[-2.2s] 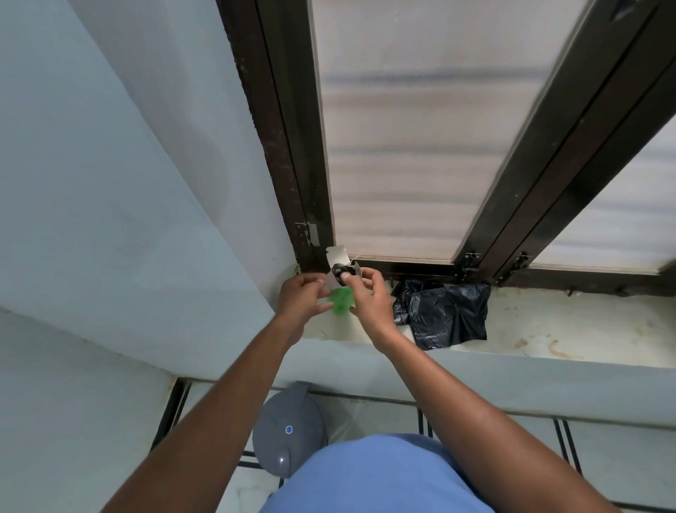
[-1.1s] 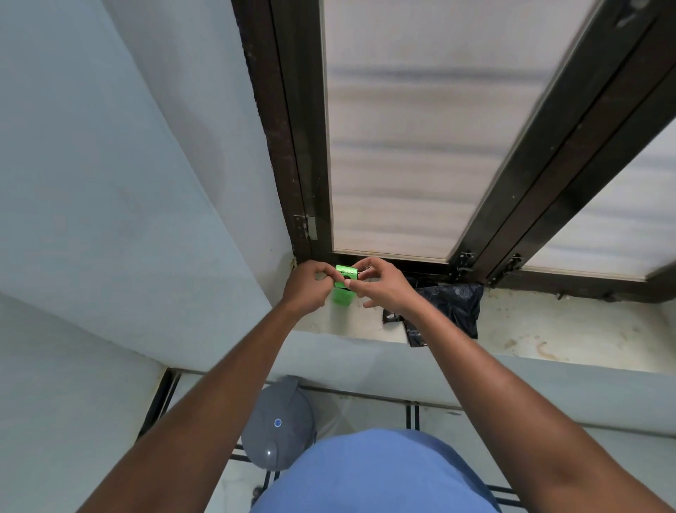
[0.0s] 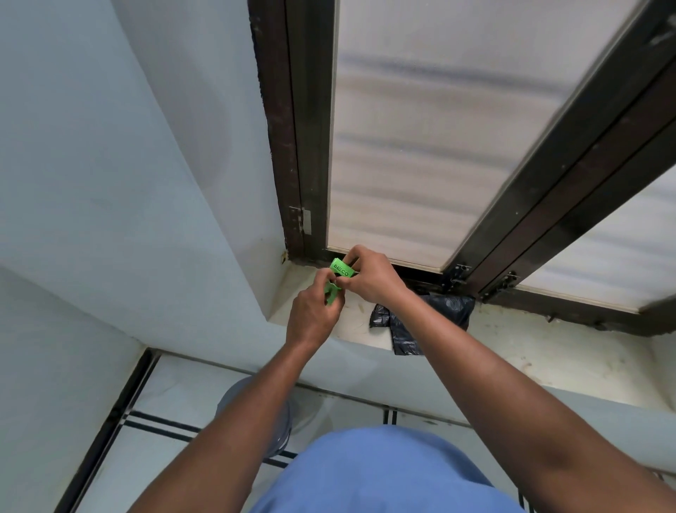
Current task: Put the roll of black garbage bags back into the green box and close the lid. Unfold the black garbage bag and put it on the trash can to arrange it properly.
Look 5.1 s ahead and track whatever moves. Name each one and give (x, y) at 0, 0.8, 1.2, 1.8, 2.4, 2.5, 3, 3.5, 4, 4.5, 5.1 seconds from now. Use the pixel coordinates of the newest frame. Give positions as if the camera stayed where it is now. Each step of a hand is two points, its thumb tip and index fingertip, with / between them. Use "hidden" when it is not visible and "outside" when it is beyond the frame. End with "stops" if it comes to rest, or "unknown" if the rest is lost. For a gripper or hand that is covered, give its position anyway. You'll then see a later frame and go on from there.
green and black box: (338, 278) (302, 290) (305, 294) stops
loose black garbage bag: (425, 322) (425, 322) (429, 315) (363, 370) outside outside outside outside outside outside outside
left hand: (344, 290)/(332, 275) (303, 322)/(300, 329) (375, 331)/(376, 338) (320, 332)/(355, 398) (159, 422)/(151, 439) (142, 435)/(133, 456) outside (36, 482)/(73, 466) (62, 489)/(78, 479) outside (42, 490)/(33, 502)
right hand: (335, 279)/(345, 263) (315, 300)/(323, 274) (393, 339)/(410, 326) (354, 308)/(346, 305) outside/(172, 457) outside/(128, 482) outside (189, 487)/(210, 499) outside outside/(155, 469) outside/(169, 475)

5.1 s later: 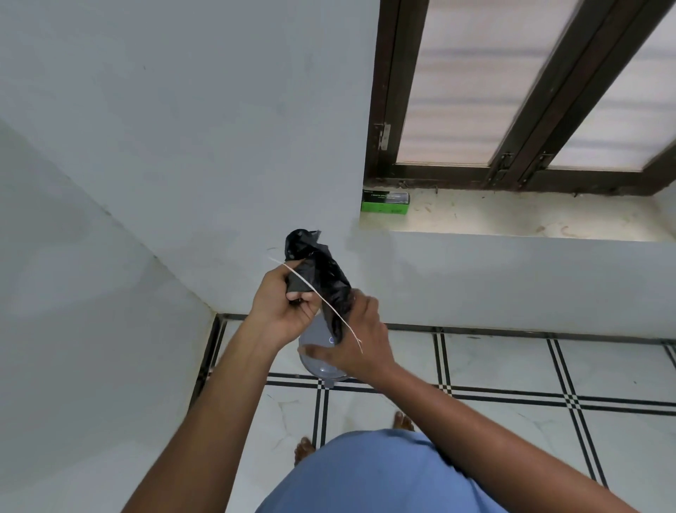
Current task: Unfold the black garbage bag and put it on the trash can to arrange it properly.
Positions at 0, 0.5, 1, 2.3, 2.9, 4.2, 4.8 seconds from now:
loose black garbage bag: (322, 277) (333, 265) (376, 318) (323, 330) (335, 330) (393, 380) (383, 343)
left hand: (311, 268)/(314, 267) (363, 317)/(328, 276) (350, 321)/(353, 320) (287, 296)/(286, 304) (277, 349)/(269, 313) (397, 328)/(384, 317) (333, 336)/(331, 339)
right hand: (300, 348)/(347, 299) (338, 304)/(330, 307) (352, 311)/(345, 316) (378, 279)/(369, 292) (379, 335)/(363, 321) (409, 341)/(396, 328) (447, 318)/(436, 328)

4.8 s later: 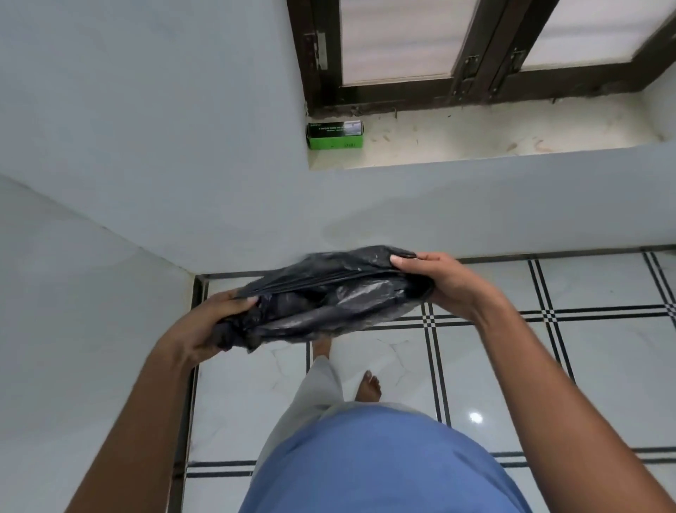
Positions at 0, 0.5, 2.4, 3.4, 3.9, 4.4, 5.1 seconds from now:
loose black garbage bag: (325, 298) (315, 329) (303, 276) (305, 281) (308, 286) (311, 293) (308, 284)
left hand: (265, 299)/(273, 299) (283, 309)/(292, 316) (276, 266)/(279, 267) (263, 294)/(266, 290) (271, 296)/(278, 294) (276, 311)/(283, 307) (283, 270)/(288, 273)
right hand: (391, 264)/(386, 274) (328, 285)/(329, 304) (340, 256)/(335, 263) (350, 290)/(346, 291) (350, 295)/(344, 292) (347, 301)/(343, 303) (330, 267)/(329, 274)

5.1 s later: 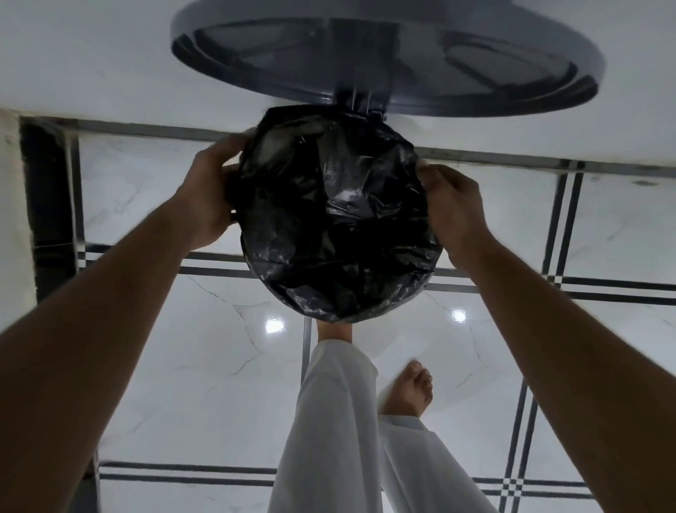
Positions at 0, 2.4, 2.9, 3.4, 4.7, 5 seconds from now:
loose black garbage bag: (338, 212) (318, 227) (337, 219) (306, 230) (343, 222) (339, 232)
left hand: (257, 151)/(275, 167) (355, 217)/(353, 207) unknown
right hand: (418, 162)/(404, 183) (417, 154)/(411, 158) (421, 155)/(414, 159) (414, 153)/(417, 142) (429, 285)/(423, 294) (451, 287)/(444, 279)

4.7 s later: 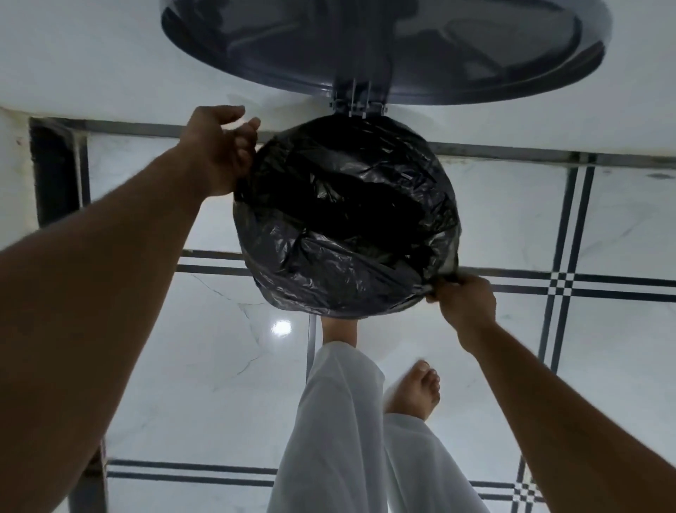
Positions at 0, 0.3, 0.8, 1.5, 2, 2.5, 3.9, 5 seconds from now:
loose black garbage bag: (346, 216) (342, 225) (342, 219) (337, 209) (339, 217) (334, 218) (362, 210) (347, 215)
left hand: (246, 117)/(255, 124) (230, 168)/(237, 183) (271, 148)/(302, 168) (247, 239)/(231, 270) (327, 322)/(327, 332) (276, 291)/(282, 281) (277, 168)/(274, 188) (334, 241)/(343, 219)
right hand: (434, 280)/(429, 290) (458, 282)/(451, 274) (452, 192)/(426, 202) (450, 153)/(452, 146) (440, 152)/(415, 189) (432, 164)/(425, 184) (288, 214)/(321, 176) (354, 228)/(341, 213)

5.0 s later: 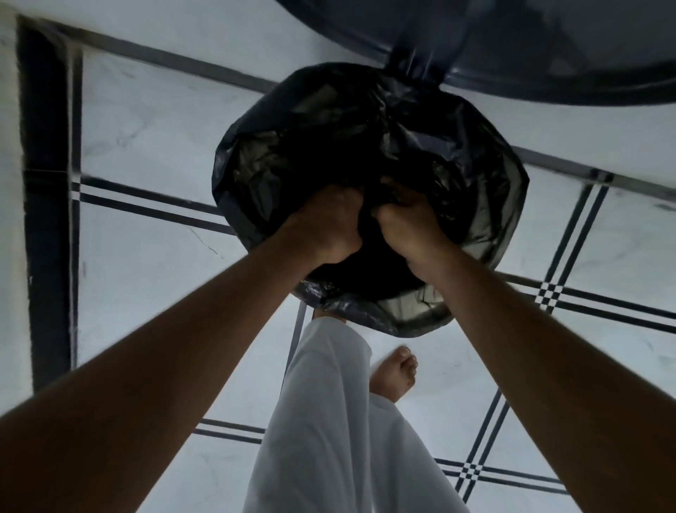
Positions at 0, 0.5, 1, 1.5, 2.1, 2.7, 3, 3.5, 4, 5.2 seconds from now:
loose black garbage bag: (370, 196) (383, 196) (397, 197) (376, 200) (379, 201) (386, 195) (377, 198) stops

